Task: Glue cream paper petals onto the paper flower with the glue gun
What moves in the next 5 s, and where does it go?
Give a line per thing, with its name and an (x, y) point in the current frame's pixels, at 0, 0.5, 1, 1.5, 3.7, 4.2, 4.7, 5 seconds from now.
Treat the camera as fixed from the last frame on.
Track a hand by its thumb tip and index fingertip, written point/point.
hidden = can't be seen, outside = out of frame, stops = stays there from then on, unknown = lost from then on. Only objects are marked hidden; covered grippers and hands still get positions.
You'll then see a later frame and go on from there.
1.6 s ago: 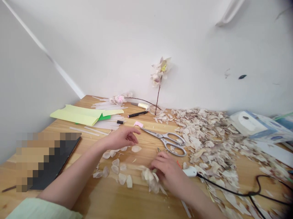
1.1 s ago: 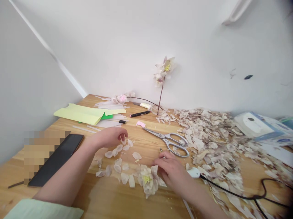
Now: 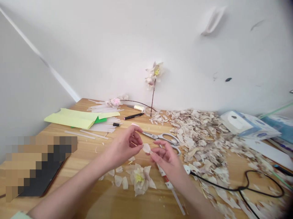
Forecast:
white hot glue gun: (166, 174) (166, 172) (166, 171) (192, 161) (187, 167) (187, 167) stops
cream paper petal: (146, 148) (145, 153) (147, 146) (154, 143) (155, 141) stops
left hand: (143, 145)/(143, 134) (146, 153)/(147, 141) (149, 144)/(145, 133) (155, 141)/(150, 130) stops
right hand: (151, 151)/(154, 144) (149, 155)/(152, 148) (192, 183)/(172, 167) (188, 167)/(185, 154) (179, 175)/(178, 163) (180, 174)/(179, 163) (184, 174)/(183, 161) (182, 173)/(179, 161)

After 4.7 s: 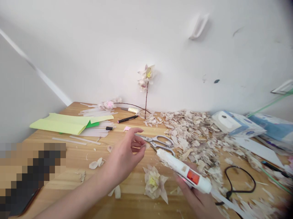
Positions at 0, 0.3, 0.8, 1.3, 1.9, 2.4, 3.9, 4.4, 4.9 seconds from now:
cream paper flower head with yellow center: (154, 182) (154, 182) (154, 182) (154, 182) (154, 182) (155, 182) (183, 146) (182, 148) (172, 158)
white hot glue gun: (183, 170) (181, 171) (184, 169) (186, 169) (176, 187) (174, 187) stops
cream paper petal: (147, 145) (148, 146) (148, 147) (147, 146) (139, 137) (136, 133) (146, 131) (145, 131) (152, 144)
left hand: (144, 147)/(143, 133) (145, 148)/(144, 133) (146, 148)/(143, 134) (146, 145)/(141, 132) (140, 136)/(134, 124) (136, 132)/(130, 121) (148, 130)/(138, 119) (146, 129)/(137, 119) (149, 144)/(149, 126)
right hand: (177, 178)/(177, 164) (176, 177)/(173, 164) (177, 176)/(175, 163) (181, 171)/(178, 161) (195, 196)/(178, 174) (170, 182)/(162, 167) (177, 145)/(191, 135) (176, 149)/(194, 136) (168, 158)/(182, 139)

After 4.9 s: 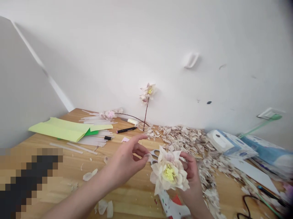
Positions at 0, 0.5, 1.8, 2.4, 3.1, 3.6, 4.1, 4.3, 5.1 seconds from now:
cream paper flower head with yellow center: (169, 172) (165, 176) (162, 177) (163, 176) (165, 176) (164, 176) (164, 176) (165, 173) (161, 164)
cream paper petal: (150, 158) (152, 163) (153, 163) (152, 164) (154, 164) (154, 164) (154, 163) (154, 162) hidden
left hand: (148, 157)/(149, 139) (151, 165)/(152, 144) (153, 164)/(151, 147) (155, 170)/(150, 146) (156, 169)/(149, 144) (157, 169)/(149, 143) (156, 167)/(146, 140) (156, 167)/(145, 138) (141, 139)/(143, 140)
right hand: (165, 173)/(179, 155) (165, 174)/(178, 153) (162, 179)/(175, 156) (162, 180)/(176, 156) (162, 181)/(177, 156) (160, 183)/(177, 156) (160, 181)/(179, 156) (160, 180)/(179, 157) (158, 169)/(172, 151)

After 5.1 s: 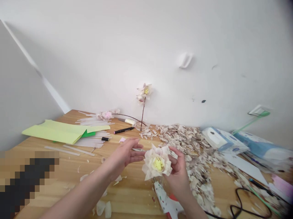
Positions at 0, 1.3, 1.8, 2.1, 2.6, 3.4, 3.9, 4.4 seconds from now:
cream paper flower head with yellow center: (157, 162) (168, 151) (164, 153) (164, 152) (161, 158) (163, 160) (163, 162) (159, 159)
left hand: (138, 138)/(140, 139) (125, 132)/(124, 135) (134, 142)/(131, 135) (133, 143)/(133, 136) (135, 145)/(132, 142) (134, 148)/(132, 147) (133, 146)/(132, 143) (133, 148)/(132, 146)
right hand: (156, 168)/(168, 149) (165, 157)/(174, 145) (162, 158)/(170, 149) (162, 158)/(169, 149) (164, 158)/(172, 152) (161, 160)/(172, 149) (164, 158)/(168, 148) (161, 159)/(171, 149)

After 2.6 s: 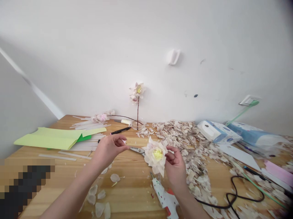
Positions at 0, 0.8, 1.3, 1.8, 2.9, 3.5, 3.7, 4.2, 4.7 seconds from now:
cream paper flower head with yellow center: (156, 156) (158, 157) (158, 159) (154, 157) (157, 157) (157, 163) (155, 164) (163, 152) (169, 155)
left hand: (130, 145)/(127, 142) (129, 148)/(128, 148) (128, 146)/(127, 143) (129, 148)/(127, 147) (127, 149)/(130, 147) (145, 163)/(137, 172) (148, 169)/(144, 178) (144, 171)/(142, 170) (135, 170)/(135, 169)
right hand: (159, 155)/(166, 149) (156, 157)/(166, 146) (158, 156)/(162, 145) (156, 156)/(166, 145) (158, 159)/(168, 150) (160, 163)/(171, 158) (157, 164)/(168, 159) (159, 157)/(162, 146) (167, 156)/(169, 154)

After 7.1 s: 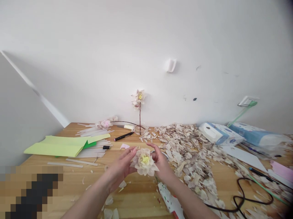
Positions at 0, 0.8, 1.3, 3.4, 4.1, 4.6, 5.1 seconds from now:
cream paper flower head with yellow center: (145, 161) (139, 134) hidden (141, 129) stops
left hand: (138, 148)/(141, 148) (135, 127)/(140, 130) unknown
right hand: (143, 163)/(146, 145) (164, 155)/(164, 143) (172, 159)/(172, 153) (169, 163)/(172, 171) (178, 192)/(190, 209) outside/(183, 200) (190, 210)/(173, 198)

